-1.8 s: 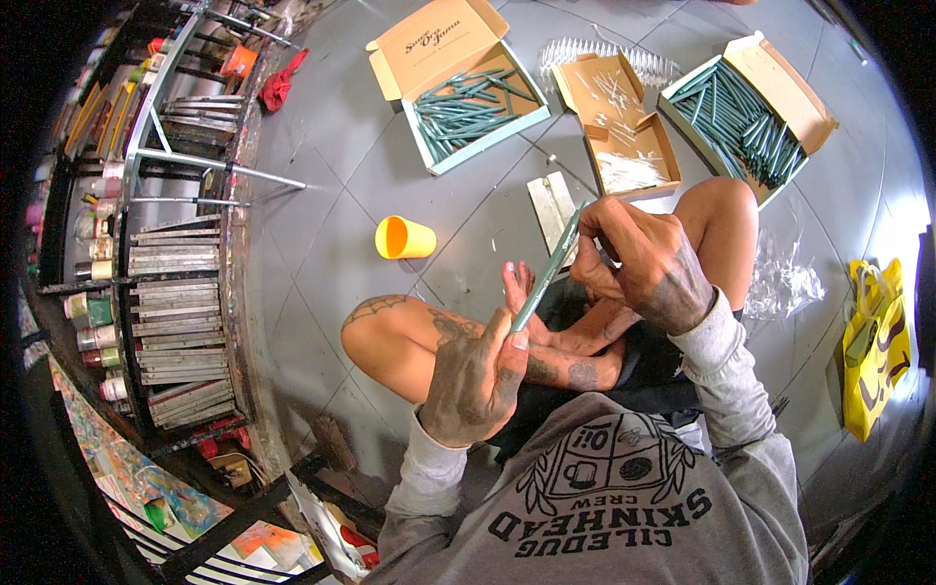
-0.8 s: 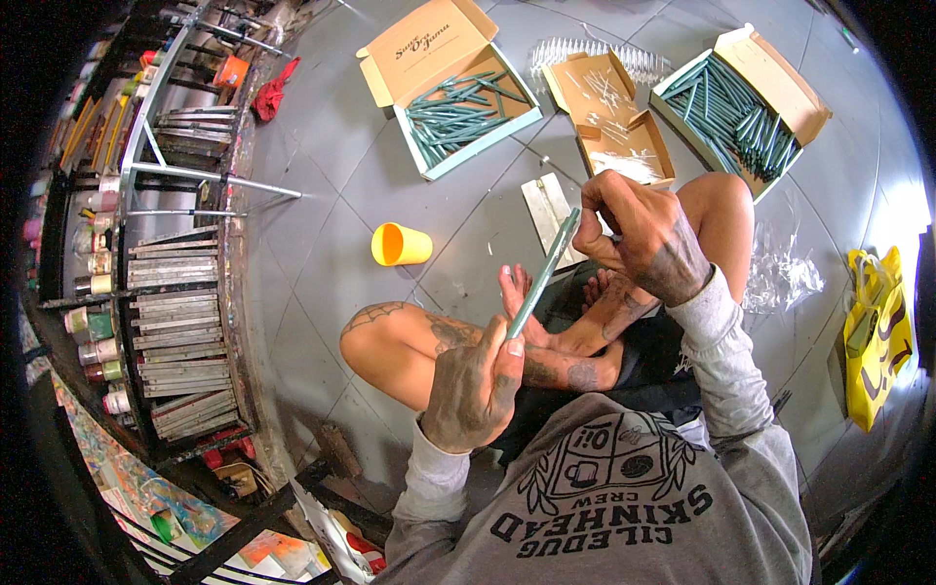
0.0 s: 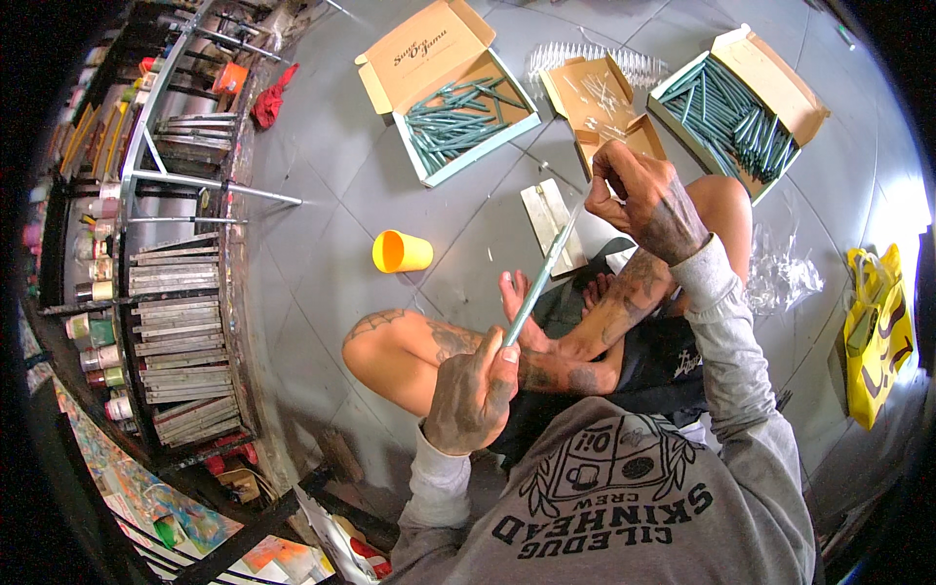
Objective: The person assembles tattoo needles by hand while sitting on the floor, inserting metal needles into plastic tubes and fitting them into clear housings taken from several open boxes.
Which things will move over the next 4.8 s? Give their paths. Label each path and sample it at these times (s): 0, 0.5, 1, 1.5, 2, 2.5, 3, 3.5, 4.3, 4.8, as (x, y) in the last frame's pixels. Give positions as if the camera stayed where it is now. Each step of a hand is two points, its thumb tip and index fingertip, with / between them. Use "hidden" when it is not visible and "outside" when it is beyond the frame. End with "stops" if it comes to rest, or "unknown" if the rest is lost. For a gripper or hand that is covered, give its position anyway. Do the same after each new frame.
teal pen: (534, 292) (527, 276) (434, 149) hidden hidden hidden hidden hidden hidden hidden
clear plastic wrapper: (562, 243) (590, 187) (735, 273) (796, 324) hidden hidden hidden hidden hidden hidden
teal pen: hidden hidden hidden hidden hidden hidden hidden hidden (506, 328) (505, 352)
left hand: (517, 354)/(508, 351) (492, 323)/(498, 348) (440, 146)/(450, 157) (442, 144)/(434, 159) (639, 293)/(639, 280) (583, 292)/(590, 296) (628, 299)/(635, 295) (628, 269)/(634, 262) (478, 328)/(493, 296) (483, 355)/(510, 350)
right hand: (599, 182)/(610, 172) (628, 153)/(638, 142) (778, 212)/(787, 219) (804, 328)/(808, 336) (743, 323)/(747, 313) (779, 255)/(774, 250) (730, 167)/(734, 161) (742, 132)/(745, 127) (565, 346)/(568, 335) (573, 357)/(570, 374)

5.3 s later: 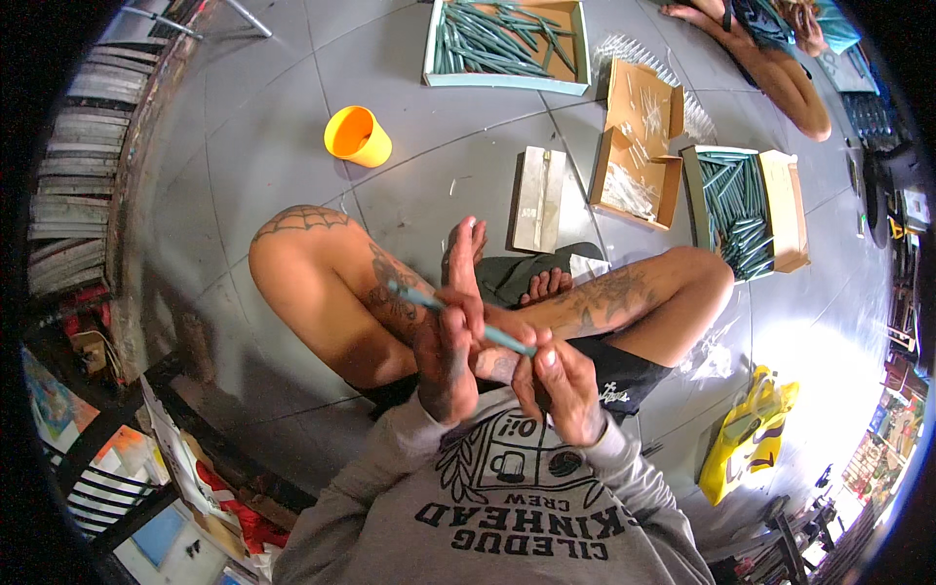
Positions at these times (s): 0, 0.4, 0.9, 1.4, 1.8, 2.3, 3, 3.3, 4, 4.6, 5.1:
teal pen: (468, 322) (520, 175) (534, 185) (533, 186) (534, 181) (531, 185) (562, 188) (564, 185) (532, 186) (531, 176) (596, 195)
white grooved block: (538, 200) (538, 200) (538, 200) (538, 200) (538, 200) (538, 200) (538, 200) (530, 199) (532, 209) (526, 205) (518, 202)
left hand: (460, 314)/(481, 311) (538, 181)/(531, 193) (550, 204)/(535, 194) (551, 200)/(532, 194) (549, 195)/(530, 189) (553, 201)/(538, 193) (537, 186)/(522, 166) (528, 166)/(511, 139) (540, 169)/(520, 148) (523, 169)/(514, 143) (491, 187)/(523, 165)
right hand: (550, 342)/(528, 354) (554, 153)/(553, 146) (543, 163)/(544, 150) (539, 152)/(543, 150) (538, 147)/(546, 143) (558, 144)/(561, 137) (580, 174)/(572, 170) (582, 157)/(578, 152) (522, 147)/(533, 138) (524, 135)/(535, 132) (626, 188)/(622, 184)

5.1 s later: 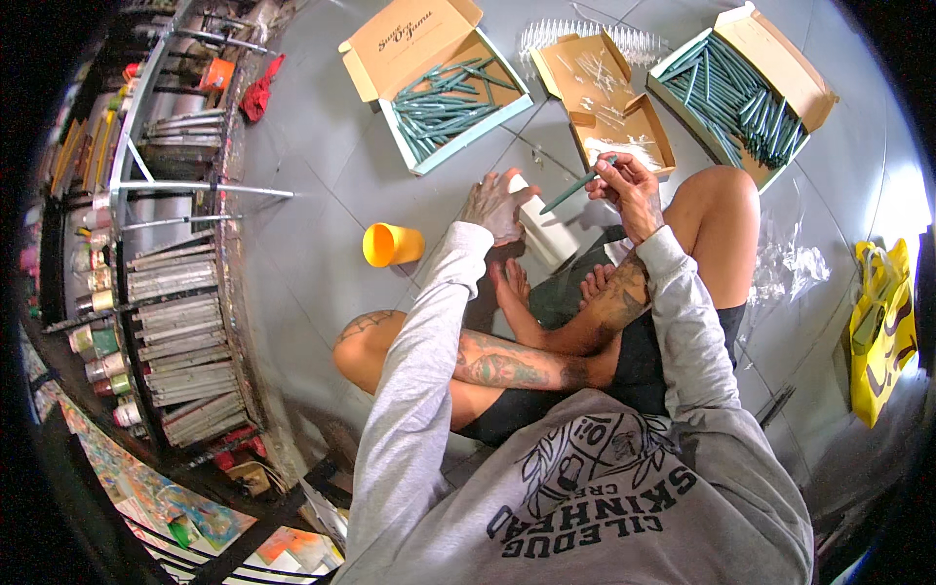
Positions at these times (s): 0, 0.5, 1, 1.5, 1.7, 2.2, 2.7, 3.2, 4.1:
teal pen: (573, 189) (548, 190) (538, 192) (544, 188) (541, 188) (540, 192) (538, 193) (530, 191) (531, 195)
left hand: (515, 227)/(529, 193) (533, 234)/(508, 221) (551, 226)/(526, 223) (552, 217)/(528, 224) (552, 219)/(527, 226) (542, 237)/(520, 229) (539, 182)/(521, 172) (525, 166)/(522, 160) (527, 172)/(526, 168)
right hand: (600, 163)/(601, 160) (553, 165)/(553, 153) (530, 174)/(533, 165) (535, 164)/(537, 157) (533, 171)/(533, 159) (538, 182)/(535, 160) (554, 149)/(552, 138) (537, 224)/(553, 195) (535, 237)/(550, 201)

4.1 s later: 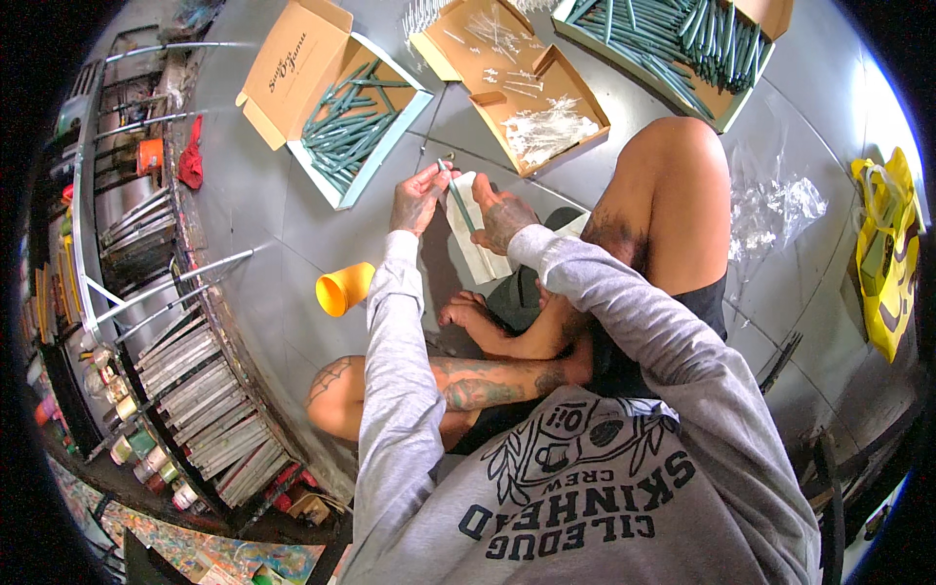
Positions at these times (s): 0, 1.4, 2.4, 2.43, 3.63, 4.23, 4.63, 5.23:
teal pen: (458, 199) (467, 194) (430, 224) stops
clear printed strip: hidden hidden (526, 74) (528, 74) (501, 117) (507, 115) (511, 129) (519, 155)
left hand: (448, 173)/(450, 165) (423, 183)/(431, 178) (386, 186)/(385, 174) (405, 191)/(407, 176) (541, 159)/(555, 164) (535, 152)/(551, 162) (529, 150)/(543, 162) (528, 172)/(540, 179)
right hand: (477, 239)/(483, 196) (488, 227)/(476, 195) (556, 103)/(552, 93) (557, 104)/(554, 94) (528, 115)/(537, 120) (516, 115)/(539, 130) (509, 118)/(536, 132) (495, 135)/(531, 151)

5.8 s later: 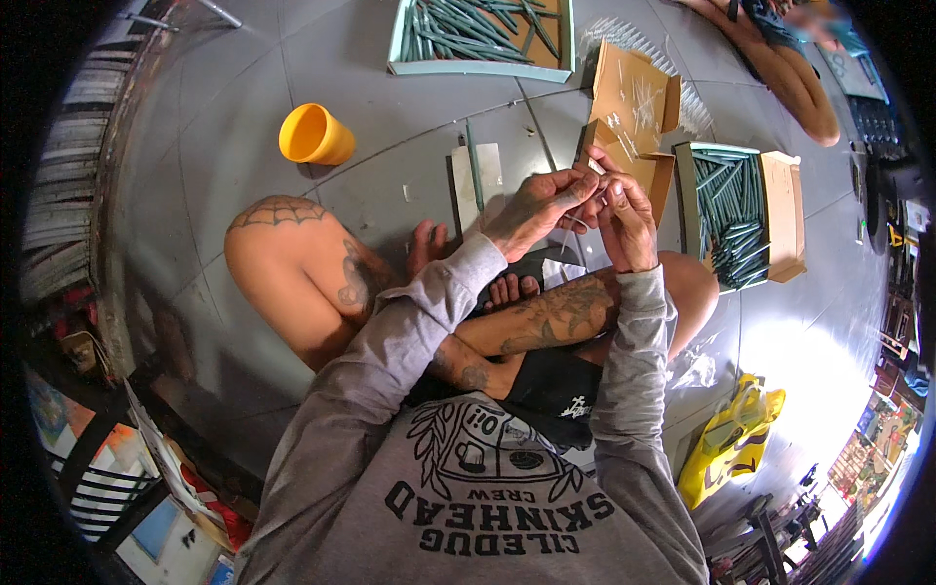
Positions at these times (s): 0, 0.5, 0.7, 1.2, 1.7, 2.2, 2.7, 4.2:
clear printed strip: (570, 227) (560, 222) (555, 227) (538, 237) (544, 246) (541, 240) (542, 250) (561, 217)
left hand: (589, 178)/(602, 193) (587, 184)/(587, 184) (587, 187)/(585, 190) (579, 197)/(574, 204) (581, 210)/(574, 211) (580, 200)/(576, 207) (575, 211)/(563, 206) (586, 169)/(585, 168)
right hand: (615, 186)/(597, 177) (610, 187)/(598, 180) (600, 194)/(591, 186) (582, 206)/(582, 199) (588, 212)/(584, 205) (586, 210)/(585, 200) (580, 215)/(579, 209) (555, 275)/(565, 257)

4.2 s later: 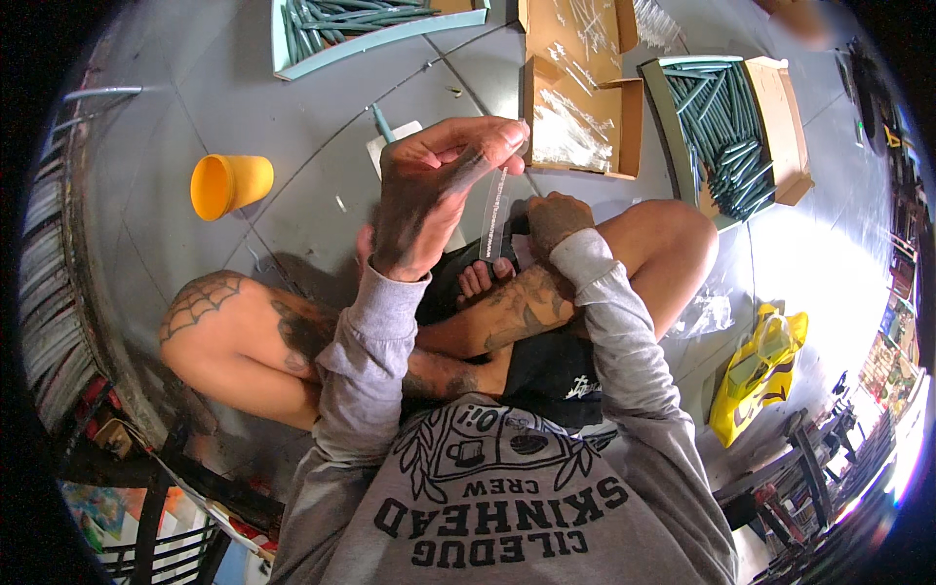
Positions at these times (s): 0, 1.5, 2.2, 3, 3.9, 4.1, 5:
clear printed strip: (494, 209) (490, 235) (504, 251) (522, 261) (477, 403) (460, 428) (449, 454)
wooden toothpick: hidden (563, 167) (567, 179) (600, 212) (570, 348) (513, 385) (643, 446)
left hand: (510, 140)/(516, 132) (516, 180)/(510, 164) (528, 187)/(536, 167) (532, 204)/(533, 187) (472, 318)/(466, 278) (443, 360)/(432, 305) (343, 429)/(370, 363)
right hand: (529, 243)/(537, 220) (545, 175)/(548, 160) (564, 189)/(565, 166) (558, 189)/(562, 178) (552, 363)/(567, 333) (513, 406)/(535, 379) (644, 476)/(669, 421)

